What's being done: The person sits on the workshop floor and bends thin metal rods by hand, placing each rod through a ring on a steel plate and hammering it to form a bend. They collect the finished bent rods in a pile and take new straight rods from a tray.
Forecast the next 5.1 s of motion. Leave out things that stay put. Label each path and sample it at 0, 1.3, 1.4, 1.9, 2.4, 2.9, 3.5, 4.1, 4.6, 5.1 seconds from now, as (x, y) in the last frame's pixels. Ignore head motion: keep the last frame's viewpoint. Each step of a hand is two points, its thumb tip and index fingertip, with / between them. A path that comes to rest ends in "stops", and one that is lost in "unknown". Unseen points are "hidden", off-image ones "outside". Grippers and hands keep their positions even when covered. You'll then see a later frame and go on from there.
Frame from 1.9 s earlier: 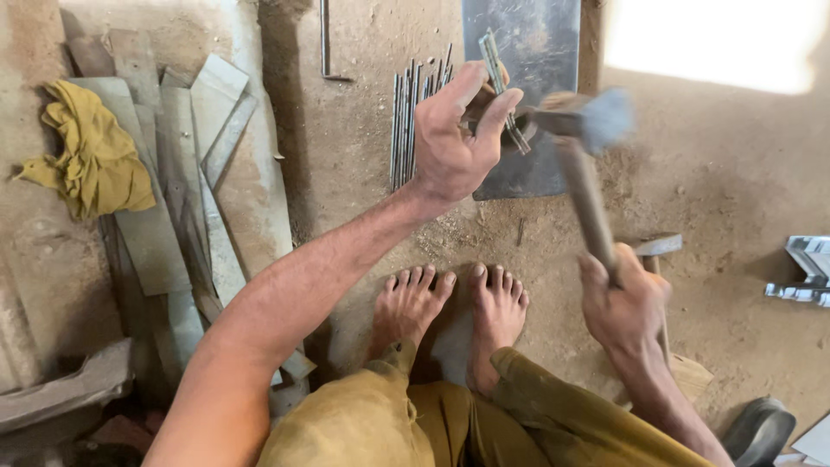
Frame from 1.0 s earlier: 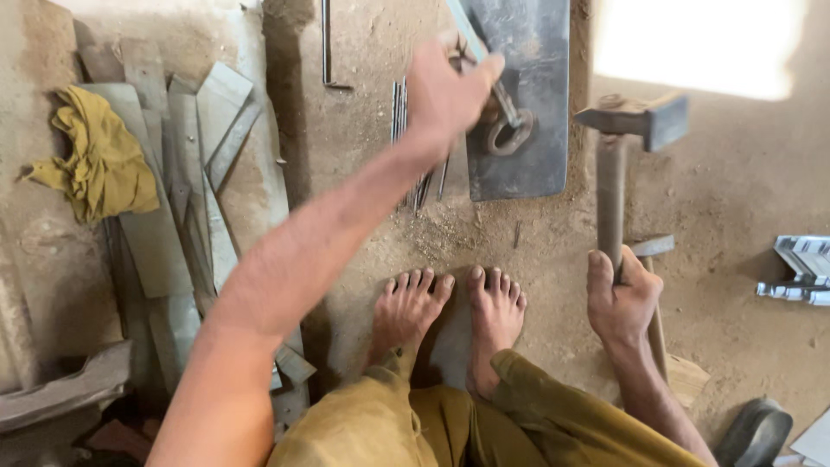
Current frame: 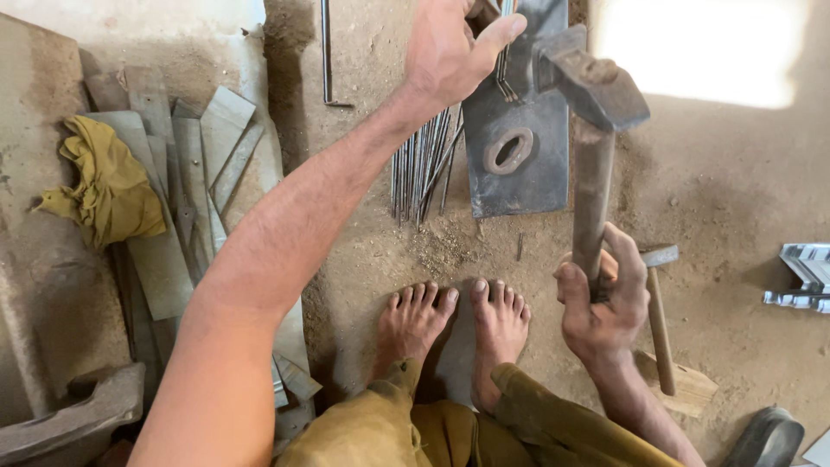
cross-peen hammer with wooden handle: (593, 175) (601, 232) (602, 234) (601, 233) (598, 233) (598, 236) (615, 238) (602, 226) (598, 228) (581, 247)
bunch of thin metal rods: (503, 42) (316, 51) stops
bunch of thin metal rods: hidden hidden hidden hidden (389, 149) (456, 40) (499, 134) (502, 116) (475, 99) (490, 102)
left hand: (516, 23)/(494, 29) (316, 34)/(306, 14) (333, 38)/(328, 29) (406, 146)/(400, 138) (394, 149)/(387, 139) (455, 67)/(466, 49) (514, 145)/(518, 118) (522, 111)/(524, 91) (479, 81)/(476, 72) (495, 88)/(493, 84)
right hand: (561, 250)/(600, 208) (593, 285)/(613, 279) (592, 285)/(613, 280) (591, 284)/(612, 279) (589, 285)/(611, 281) (588, 285)/(611, 280) (521, 221)/(511, 211) (584, 255)/(613, 230) (587, 256)/(611, 240) (576, 295)/(567, 302)

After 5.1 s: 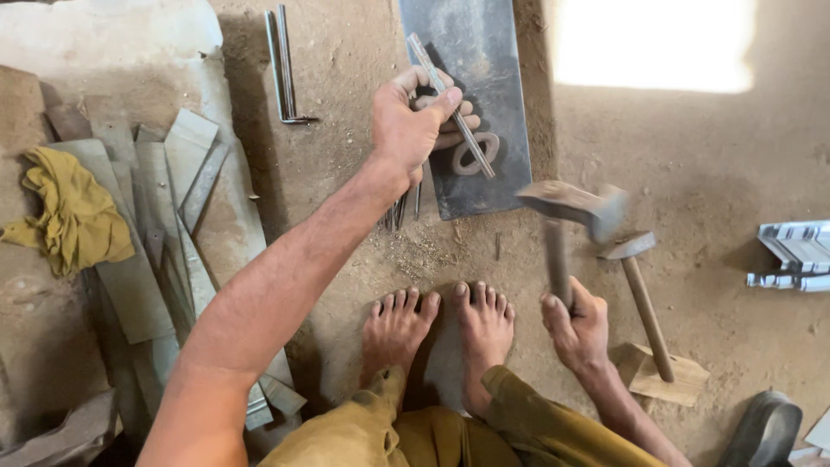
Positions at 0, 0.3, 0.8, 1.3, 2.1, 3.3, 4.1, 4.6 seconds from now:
cross-peen hammer with wooden handle: (555, 243) (539, 223) (583, 240) (590, 262) (598, 223) (528, 214) (625, 277) (542, 240)
bunch of thin metal rods: (453, 106) (453, 107) (455, 107) (457, 107) (457, 106) (455, 107) (465, 121) (469, 124)
left hand: (456, 93)/(453, 89) (456, 92)/(452, 91) (457, 95)/(454, 94) (459, 93)/(454, 94) (462, 98)/(455, 99) (464, 107)/(457, 113) (471, 118)/(459, 120) (476, 119)/(464, 124)
right hand: (556, 290)/(549, 298) (548, 273)/(553, 283) (562, 283)/(567, 284) (570, 289)/(571, 301) (577, 284)/(586, 294) (553, 277)/(574, 290) (558, 279)/(563, 282) (559, 287)/(568, 291)

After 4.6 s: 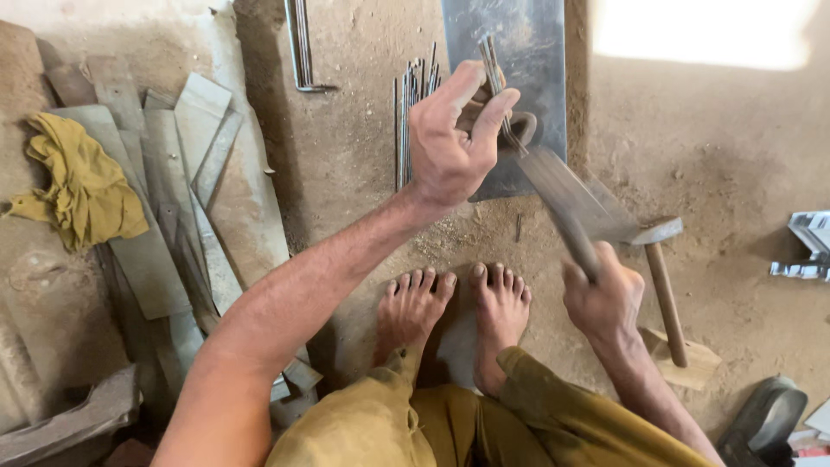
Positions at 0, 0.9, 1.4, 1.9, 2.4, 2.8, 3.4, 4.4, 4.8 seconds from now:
cross-peen hammer with wooden handle: (568, 223) (622, 181) (577, 137) (561, 140) (604, 200) (605, 195) (607, 201) (602, 204) (623, 214)
bunch of thin metal rods: (502, 96) (483, 29) (502, 7) (502, 12) (364, 49) (284, 24) (288, 31) hidden hidden
bunch of thin metal rods: hidden hidden hidden hidden hidden hidden hidden (490, 29) (496, 92)
left hand: (513, 90)/(499, 96) (492, 13)/(473, 30) outside outside (363, 57)/(353, 51) (277, 11)/outside (401, 115)/(400, 121) (492, 43)/(506, 18) (505, 112)/(514, 82)
right hand: (581, 271)/(589, 275) (608, 250)/(609, 264) (565, 227)/(603, 186) (563, 235)/(595, 200) (598, 268)/(616, 259) (596, 258)/(617, 254) (597, 258)/(618, 258) (592, 259)/(615, 254) (545, 233)/(550, 209)

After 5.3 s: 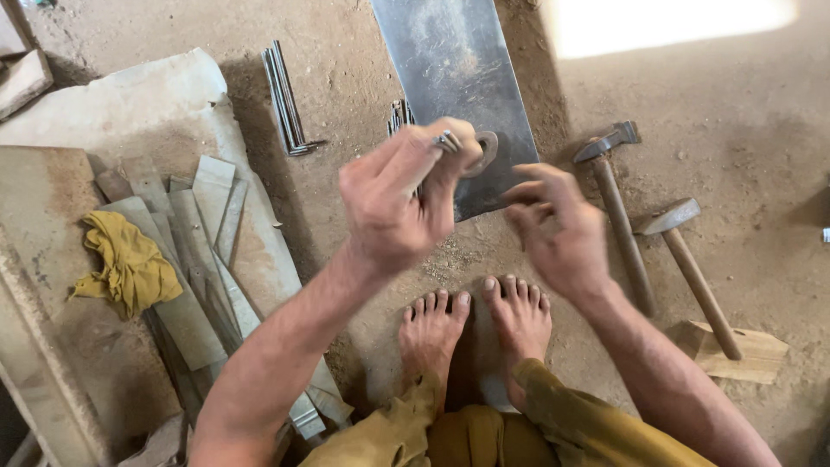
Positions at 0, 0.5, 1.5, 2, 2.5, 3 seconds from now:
cross-peen hammer with wooden handle: (617, 210) (615, 195) (607, 235) (586, 242) (673, 244) (558, 200)
bunch of thin metal rods: (445, 145) (441, 101) (454, 107) stops
left hand: (472, 148)/(467, 133) (431, 75)/(420, 55) (450, 88)/(438, 76) (449, 88)/(436, 77) (451, 90)/(437, 82) (451, 91)/(436, 84)
right hand: (520, 207)/(525, 179) (611, 248)/(636, 216) (590, 284)/(597, 296) (596, 283)/(601, 290) (616, 279)/(608, 290) (593, 261)/(613, 274)

